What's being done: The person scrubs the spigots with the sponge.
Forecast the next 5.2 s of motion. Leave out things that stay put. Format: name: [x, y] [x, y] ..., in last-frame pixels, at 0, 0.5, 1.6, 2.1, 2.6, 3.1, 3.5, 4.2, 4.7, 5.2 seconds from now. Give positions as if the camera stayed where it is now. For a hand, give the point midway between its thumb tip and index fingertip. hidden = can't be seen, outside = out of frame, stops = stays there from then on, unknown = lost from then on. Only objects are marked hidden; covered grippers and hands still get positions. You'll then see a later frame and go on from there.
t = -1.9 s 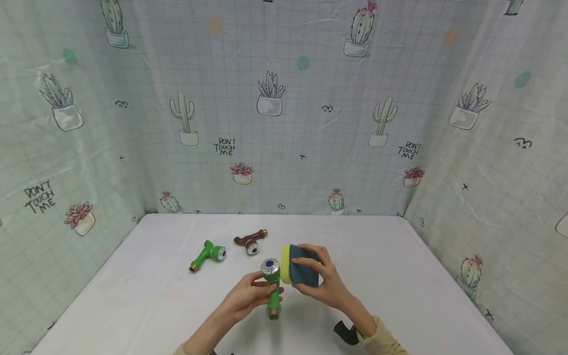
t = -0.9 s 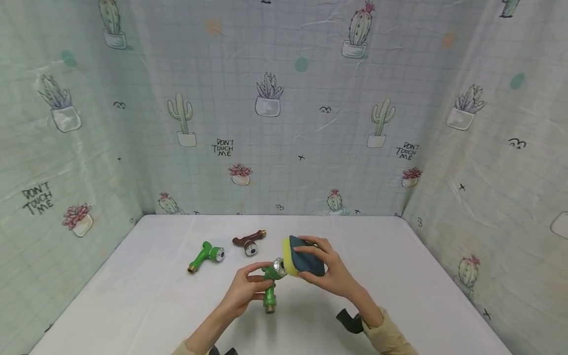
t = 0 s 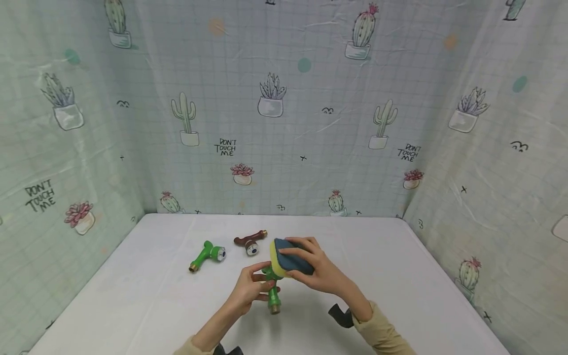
green spigot: [272, 289] [271, 287] [256, 276] [272, 263] [281, 262] [280, 266] stops
blue and yellow sponge: [291, 257] [299, 261] [323, 263] [330, 260] [328, 260] [325, 261] [325, 263] stops
left hand: [272, 274] [270, 276] [242, 267] [257, 261] [269, 261] [259, 269] [255, 271] [213, 250] [222, 253] [221, 253]
right hand: [283, 263] [291, 266] [313, 266] [320, 263] [319, 262] [314, 266] stops

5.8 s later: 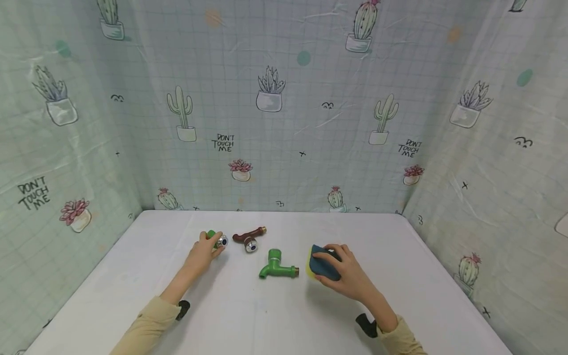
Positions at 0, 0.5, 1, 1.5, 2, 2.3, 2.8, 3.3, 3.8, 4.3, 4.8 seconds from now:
green spigot: [214, 239] [238, 246] [268, 259] [273, 265] [269, 264] [275, 266] [269, 264] [275, 265] [276, 268] [273, 265] [274, 260]
blue and yellow sponge: [324, 263] [317, 263] [295, 260] [293, 253] [293, 254] [292, 255] [294, 268] [303, 255] [300, 252] [300, 253] [288, 287]
left hand: [221, 242] [231, 237] [254, 244] [264, 248] [261, 248] [264, 249] [260, 249] [262, 252] stops
right hand: [313, 268] [306, 268] [283, 268] [281, 258] [283, 259] [281, 261] [286, 277] [293, 262] [290, 256] [291, 264] [280, 299]

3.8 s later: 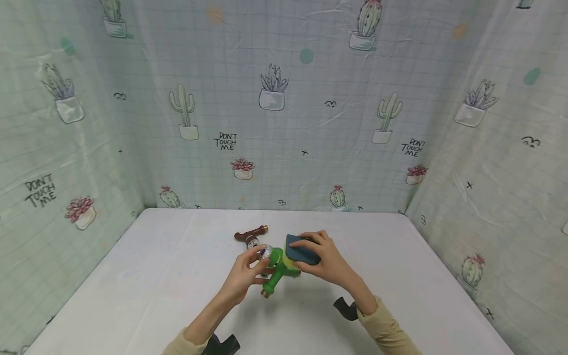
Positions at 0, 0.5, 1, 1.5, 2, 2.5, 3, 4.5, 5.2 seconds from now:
green spigot: [277, 267] [274, 264] [275, 259] [274, 266] [276, 268] [275, 255] [273, 251] [276, 271] [279, 272]
blue and yellow sponge: [302, 251] [302, 252] [289, 286] [298, 264] [300, 256] [294, 252] [308, 265] [309, 265] [299, 257]
left hand: [268, 253] [260, 251] [264, 252] [261, 253] [264, 255] [263, 253] [256, 246] [268, 257] [276, 264]
right hand: [291, 256] [292, 263] [281, 298] [290, 273] [290, 261] [283, 259] [294, 271] [298, 272] [287, 263]

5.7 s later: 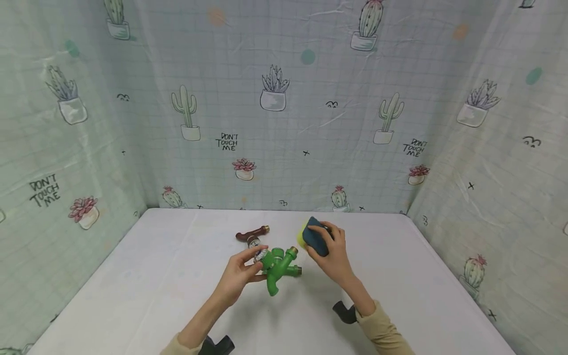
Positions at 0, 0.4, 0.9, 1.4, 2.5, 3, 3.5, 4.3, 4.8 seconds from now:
green spigot: [276, 267] [268, 261] [272, 262] [266, 244] [269, 264] stops
blue and yellow sponge: [315, 237] [294, 258] [295, 248] [285, 259] [305, 255] [306, 255] [313, 266] [314, 264] [316, 262]
left hand: [265, 256] [257, 246] [260, 251] [258, 247] [256, 250] [261, 253] [258, 253] [259, 252] [262, 257]
right hand: [304, 241] [288, 266] [286, 250] [272, 267] [296, 262] [298, 263] [308, 278] [306, 274] [307, 271]

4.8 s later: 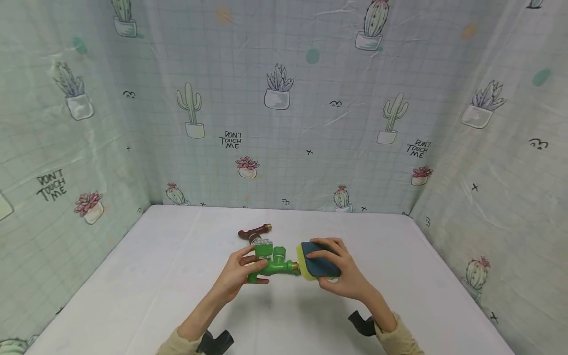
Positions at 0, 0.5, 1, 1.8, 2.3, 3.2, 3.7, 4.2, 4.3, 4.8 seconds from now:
green spigot: [269, 265] [268, 265] [255, 247] [262, 261] [265, 259] [267, 252] [268, 254] [267, 256] stops
blue and yellow sponge: [318, 260] [315, 258] [309, 250] [291, 259] [296, 279] [306, 260] [308, 262] [310, 258] [310, 252] [297, 259]
right hand: [308, 270] [306, 262] [299, 259] [283, 269] [290, 289] [294, 268] [298, 270] [299, 265] [298, 259] [288, 268]

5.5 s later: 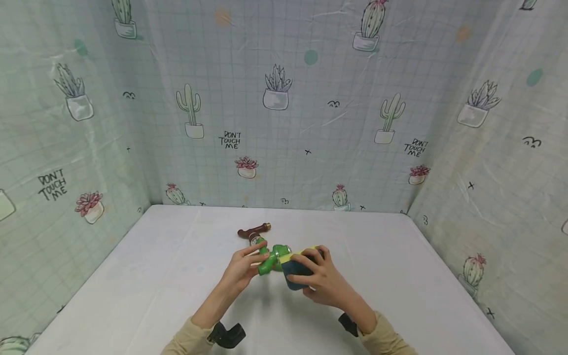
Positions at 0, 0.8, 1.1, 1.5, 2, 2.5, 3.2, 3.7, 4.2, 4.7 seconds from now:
green spigot: [270, 257] [267, 255] [266, 256] [267, 256] [274, 277] [279, 273] [277, 269] [274, 265] [267, 264] [262, 251]
blue and yellow sponge: [299, 269] [293, 251] [297, 252] [305, 248] [291, 253] [304, 251] [297, 244] [299, 251] [307, 243] [313, 255]
left hand: [265, 249] [269, 255] [267, 254] [266, 251] [283, 272] [280, 274] [278, 268] [271, 262] [264, 260] [257, 251]
right hand: [294, 285] [283, 252] [286, 257] [294, 254] [280, 260] [292, 255] [286, 246] [287, 254] [294, 248] [301, 260]

